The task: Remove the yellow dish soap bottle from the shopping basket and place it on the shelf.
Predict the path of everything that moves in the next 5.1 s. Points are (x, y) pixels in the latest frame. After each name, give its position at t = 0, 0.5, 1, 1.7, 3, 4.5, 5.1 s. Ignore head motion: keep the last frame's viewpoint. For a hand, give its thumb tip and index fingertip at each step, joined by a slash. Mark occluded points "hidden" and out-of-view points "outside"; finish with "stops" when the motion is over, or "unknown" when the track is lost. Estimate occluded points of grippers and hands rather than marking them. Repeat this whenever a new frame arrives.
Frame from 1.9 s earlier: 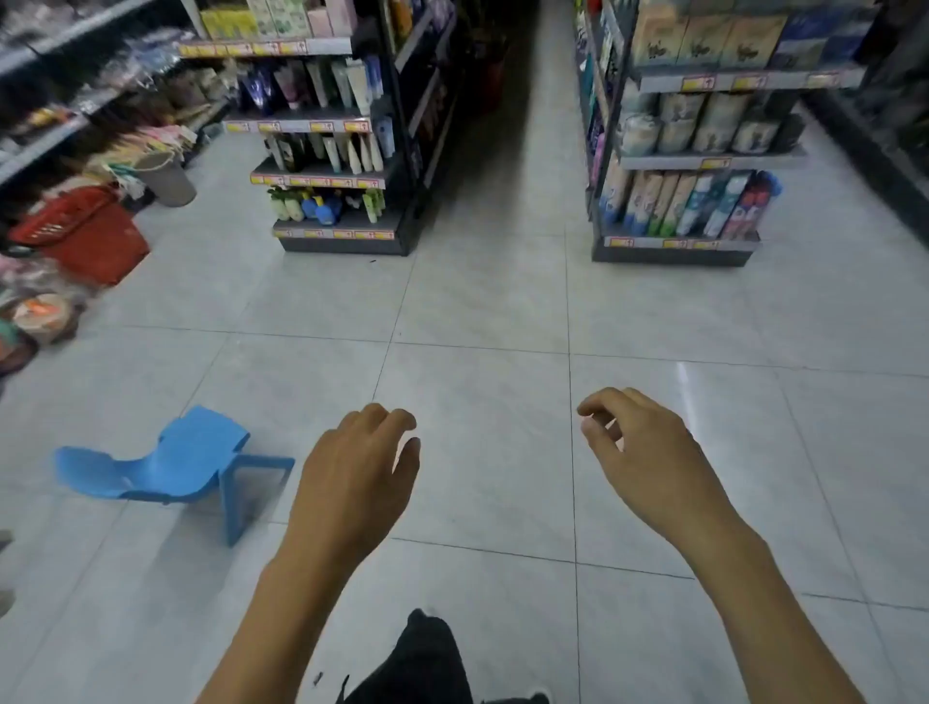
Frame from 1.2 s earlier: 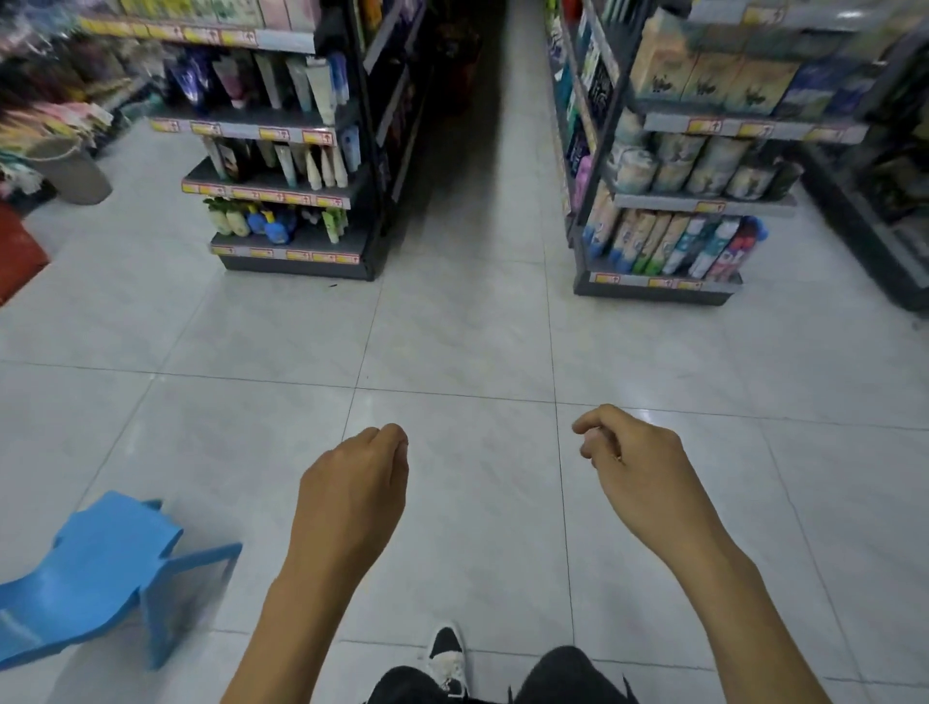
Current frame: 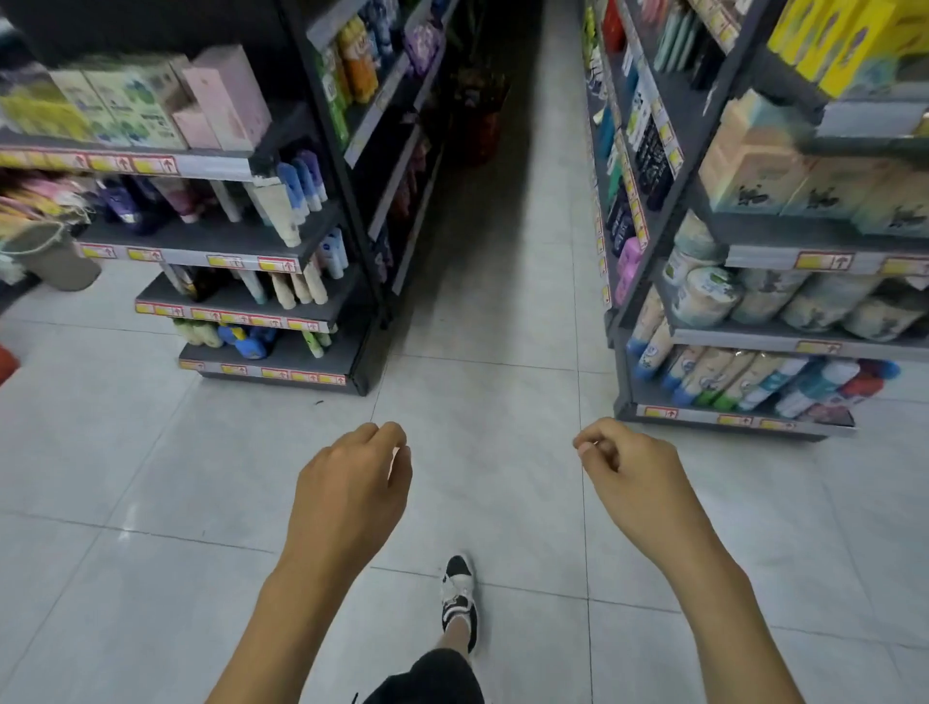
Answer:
left hand: (397, 450)/(397, 457) (424, 236)/(422, 241) (493, 158)/(491, 152) (489, 88)/(487, 84) outside (484, 23)/(481, 28) (473, 78)/(471, 80)
right hand: (585, 447)/(573, 456) (545, 236)/(536, 236) (579, 159)/(573, 160) (546, 78)/(548, 83) outside (496, 3)/(495, 8) (476, 66)/(475, 73)

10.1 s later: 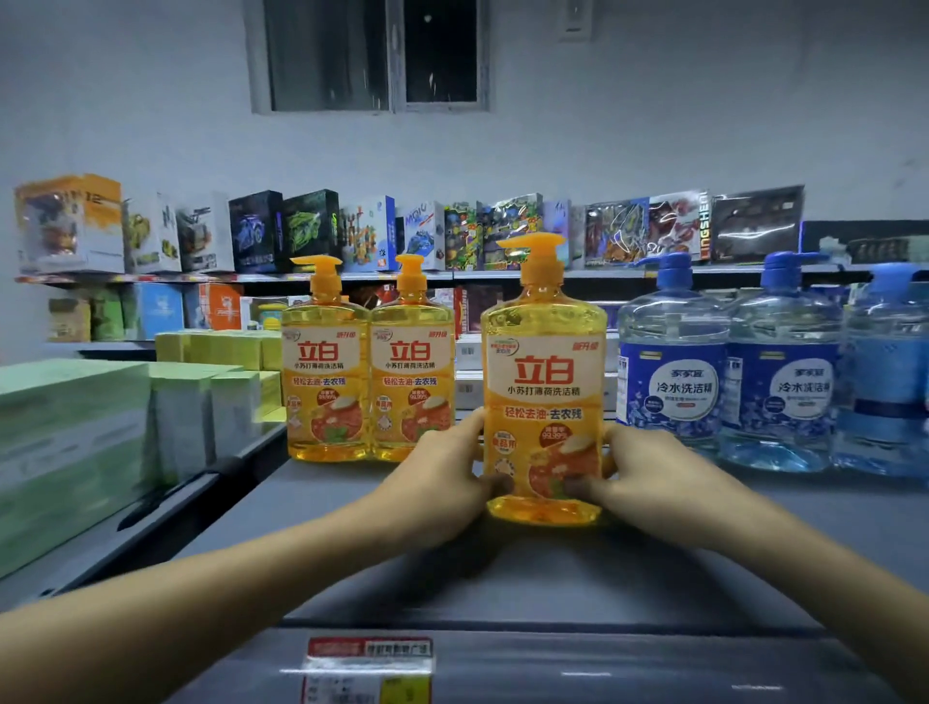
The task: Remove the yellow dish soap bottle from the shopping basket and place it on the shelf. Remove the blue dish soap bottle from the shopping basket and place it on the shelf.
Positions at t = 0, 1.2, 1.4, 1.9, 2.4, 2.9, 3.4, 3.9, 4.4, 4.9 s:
yellow dish soap pump bottle: (543, 404) (499, 374) stops
left hand: (514, 475)/(523, 422) (424, 466)/(416, 412) (417, 448)/(408, 419) outside/(675, 693) unknown
right hand: (553, 479)/(552, 455) (495, 445)/(519, 430) (506, 440)/(529, 422) outside unknown

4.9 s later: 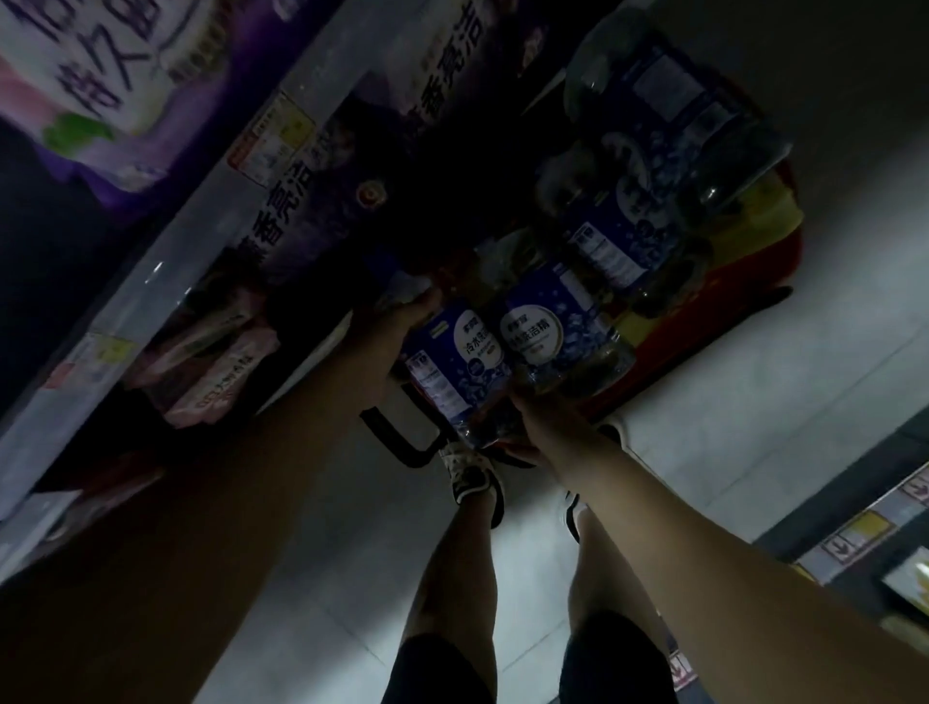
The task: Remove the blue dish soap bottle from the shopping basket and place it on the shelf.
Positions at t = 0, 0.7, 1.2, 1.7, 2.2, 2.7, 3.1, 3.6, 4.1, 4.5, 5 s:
blue-label clear dish soap bottle: (456, 363) (506, 431) hidden hidden hidden hidden hidden hidden hidden hidden hidden
left hand: (436, 296)/(420, 301) (501, 462)/(344, 260) unknown
right hand: (511, 385)/(502, 401) (622, 520)/(604, 445) unknown

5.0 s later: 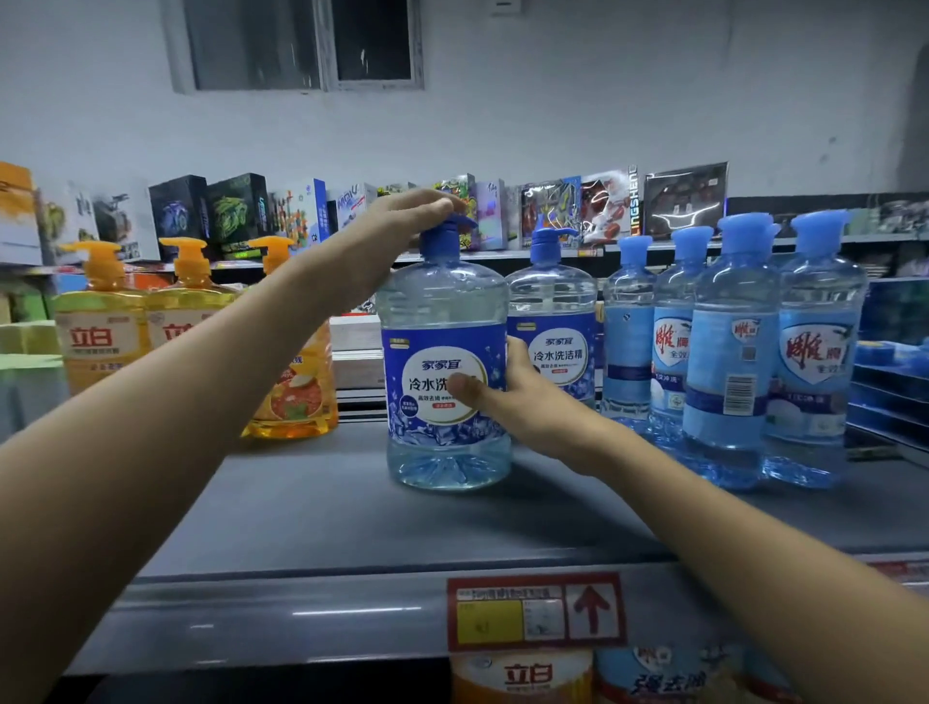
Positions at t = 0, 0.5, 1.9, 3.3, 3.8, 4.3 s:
left hand: (448, 206)/(462, 213) (431, 404)/(395, 315) unknown
right hand: (443, 376)/(477, 341) (451, 438)/(484, 394) unknown

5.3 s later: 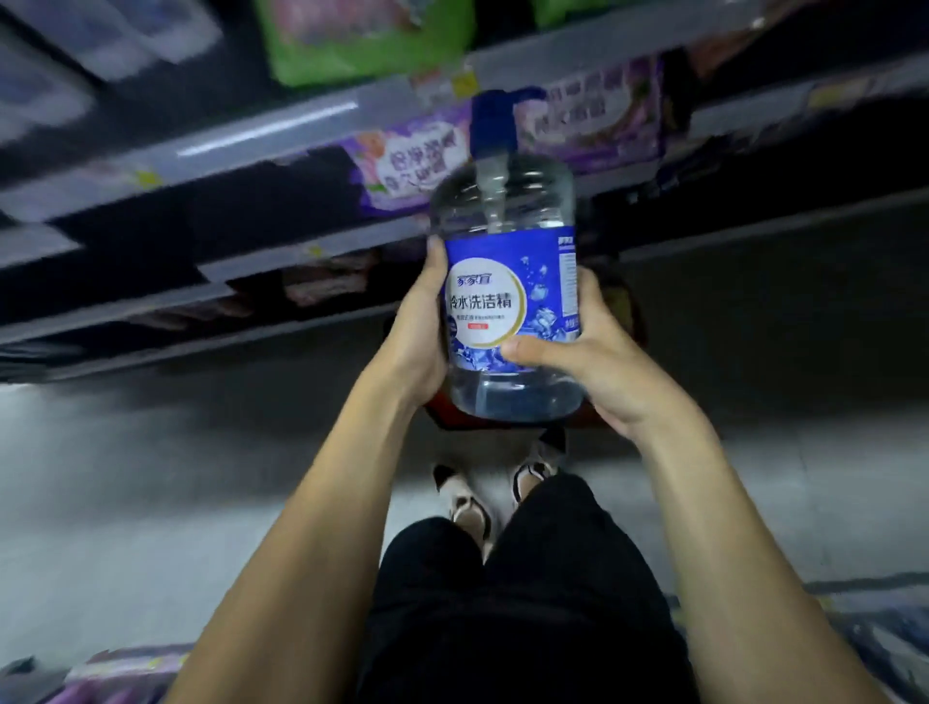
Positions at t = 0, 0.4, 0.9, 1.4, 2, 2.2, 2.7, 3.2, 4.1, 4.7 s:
blue-label clear dish soap bottle: (505, 287) outside hidden hidden hidden hidden hidden hidden hidden hidden
left hand: (441, 242)/(508, 270) outside unknown
right hand: (505, 360)/(534, 278) outside unknown

